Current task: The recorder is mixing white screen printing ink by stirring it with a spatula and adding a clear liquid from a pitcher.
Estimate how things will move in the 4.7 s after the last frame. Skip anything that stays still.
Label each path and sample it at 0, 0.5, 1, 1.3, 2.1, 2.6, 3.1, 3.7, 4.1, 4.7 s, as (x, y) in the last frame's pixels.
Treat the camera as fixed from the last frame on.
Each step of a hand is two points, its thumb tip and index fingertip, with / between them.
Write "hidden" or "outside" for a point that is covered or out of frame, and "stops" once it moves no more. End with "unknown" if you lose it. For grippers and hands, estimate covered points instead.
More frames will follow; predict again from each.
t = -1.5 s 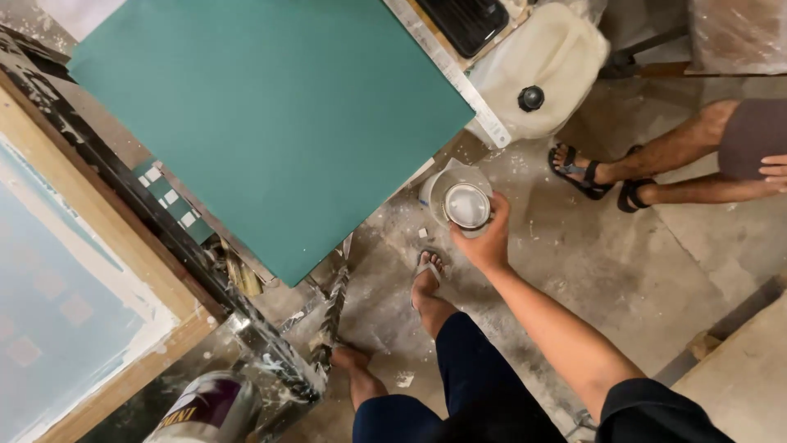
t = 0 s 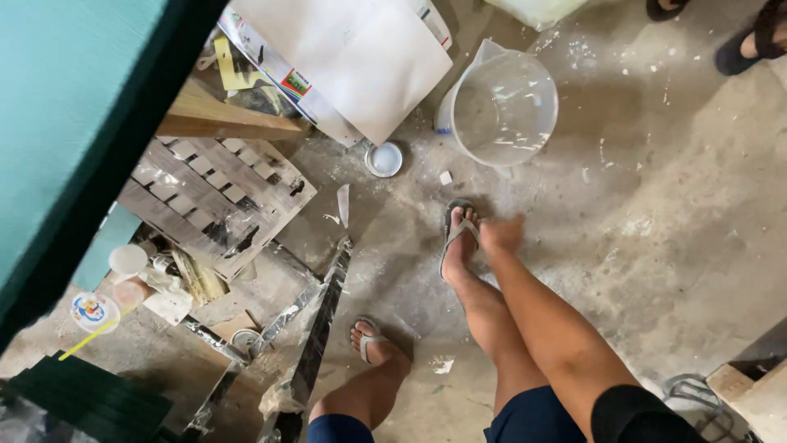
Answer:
clear plastic pitcher: (500, 107) (500, 107) (507, 182) outside outside outside outside outside outside outside
can of white ink: hidden hidden hidden (174, 439) outside stops
right hand: (480, 218)/(507, 212) (507, 178)/(518, 170) (545, 214)/(554, 204) (638, 378)/(637, 350) outside outside outside outside outside unknown

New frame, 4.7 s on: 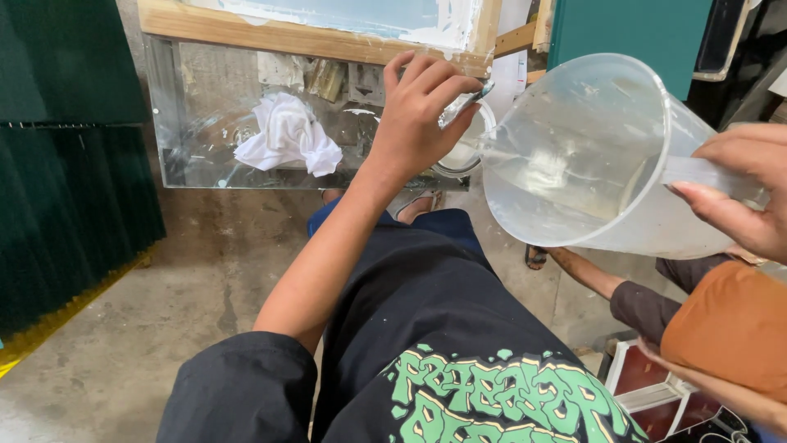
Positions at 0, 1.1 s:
left hand: (472, 107)/(475, 91) (435, 193)/(416, 112)
right hand: (682, 194)/(693, 168) (665, 195)/(676, 174)

